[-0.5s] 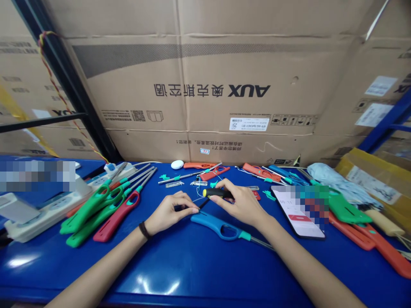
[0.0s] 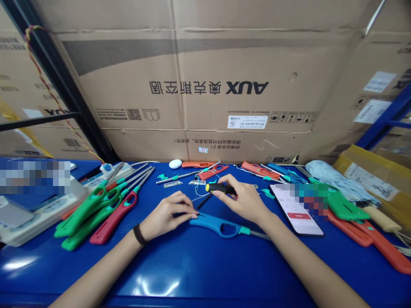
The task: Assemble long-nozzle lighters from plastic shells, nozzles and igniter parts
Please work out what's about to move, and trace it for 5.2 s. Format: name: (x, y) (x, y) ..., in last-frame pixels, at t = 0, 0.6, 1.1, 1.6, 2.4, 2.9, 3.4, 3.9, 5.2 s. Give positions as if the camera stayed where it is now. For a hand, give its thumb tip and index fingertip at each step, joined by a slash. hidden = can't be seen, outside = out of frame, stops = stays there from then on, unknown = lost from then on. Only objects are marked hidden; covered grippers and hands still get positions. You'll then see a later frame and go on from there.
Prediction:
black and yellow screwdriver: (216, 187) (219, 170) (213, 179) (210, 183) (207, 187) (208, 187) (208, 187) (204, 185) (207, 196)
left hand: (196, 217)/(200, 216) (198, 225)/(203, 214) (202, 228)/(205, 211) (203, 229)/(205, 214) (202, 227)/(208, 212) (202, 227)/(204, 214) (202, 227)/(204, 214) (205, 230)/(207, 217) (208, 235)/(209, 220)
right hand: (215, 193)/(218, 185) (219, 174)/(219, 168) (205, 189)/(210, 173) (201, 194)/(208, 176) (199, 198)/(204, 182) (198, 199)/(206, 181) (198, 198)/(206, 183) (199, 189)/(205, 181) (213, 184)/(199, 190)

